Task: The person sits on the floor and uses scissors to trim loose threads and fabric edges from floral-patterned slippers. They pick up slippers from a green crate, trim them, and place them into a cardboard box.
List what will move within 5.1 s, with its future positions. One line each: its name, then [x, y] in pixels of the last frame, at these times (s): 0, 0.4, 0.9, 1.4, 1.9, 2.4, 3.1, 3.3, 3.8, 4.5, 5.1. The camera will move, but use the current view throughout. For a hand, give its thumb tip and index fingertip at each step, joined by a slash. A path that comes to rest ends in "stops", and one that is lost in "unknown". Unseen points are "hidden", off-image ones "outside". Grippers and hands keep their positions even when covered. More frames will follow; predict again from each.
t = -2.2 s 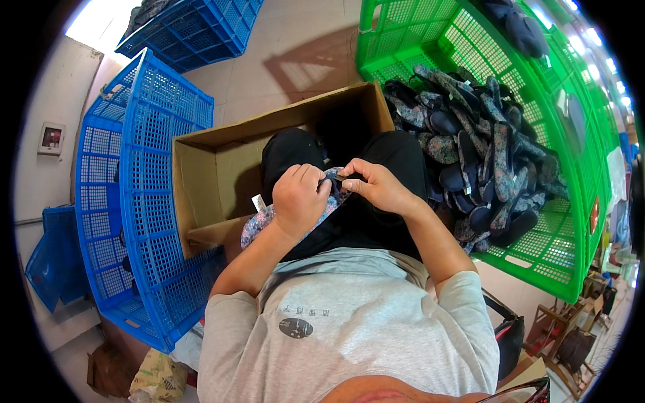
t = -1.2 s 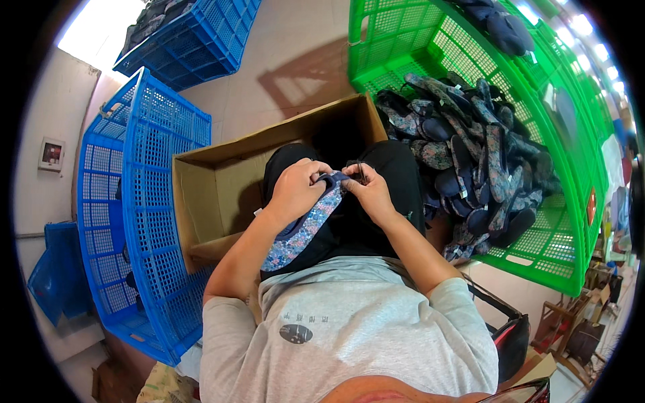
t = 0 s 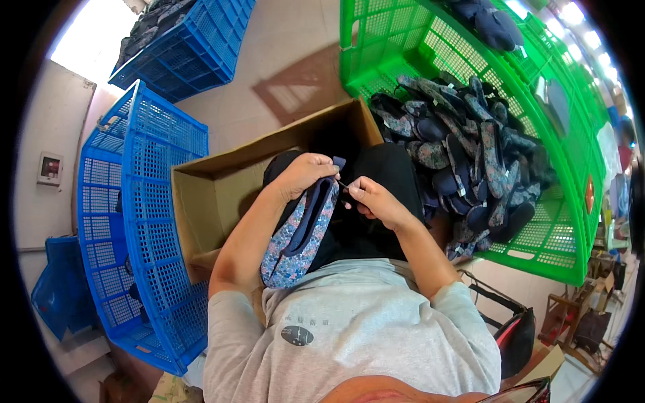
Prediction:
left hand: [335, 170]/[336, 178] [339, 173]/[337, 180] [338, 173]/[337, 180] [335, 172]/[337, 179] [337, 172]/[337, 180] [339, 172]/[339, 180] [339, 173]/[340, 178] [338, 173]/[339, 179] [339, 172]/[339, 178] [317, 174]/[319, 166] [316, 199]/[312, 192]
right hand: [352, 188]/[351, 194] [344, 188]/[345, 194] [342, 187]/[344, 194] [347, 186]/[346, 195] [341, 184]/[343, 193] [339, 183]/[341, 192] [339, 182]/[343, 193] [339, 182]/[343, 193] [338, 183]/[341, 192] [341, 185]/[340, 189] [328, 199]/[339, 175]

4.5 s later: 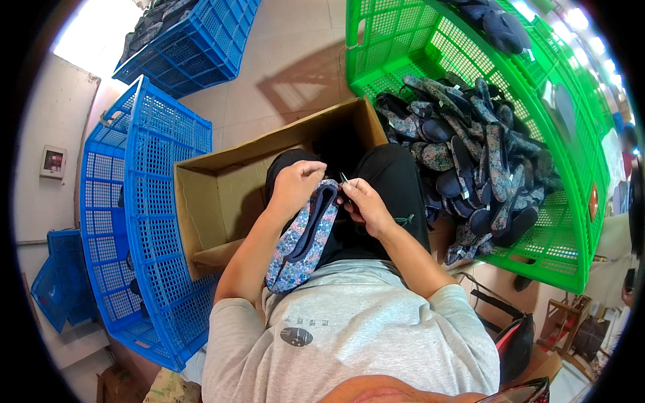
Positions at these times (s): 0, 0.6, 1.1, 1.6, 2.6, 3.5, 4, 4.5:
blue floral slipper with navy sole: [303, 238] [309, 242] [315, 231] [321, 218] [321, 234] [309, 236] [312, 235] [312, 230]
small black thread scissors: [346, 181] [339, 180] [330, 165] [325, 148] [329, 185] [323, 189] [325, 189] [328, 184]
left hand: [320, 174]/[322, 166] [319, 199]/[315, 193] [314, 186]/[312, 184] [309, 174]/[314, 150] [302, 200]/[313, 196] [281, 204]/[309, 204] [285, 203]/[315, 201] [287, 195]/[316, 193]
right hand: [344, 186]/[343, 189] [331, 199]/[342, 175] [330, 182]/[335, 164] [334, 162]/[329, 152] [331, 209]/[317, 200] [308, 204]/[308, 207] [313, 207]/[313, 209] [316, 200]/[318, 203]

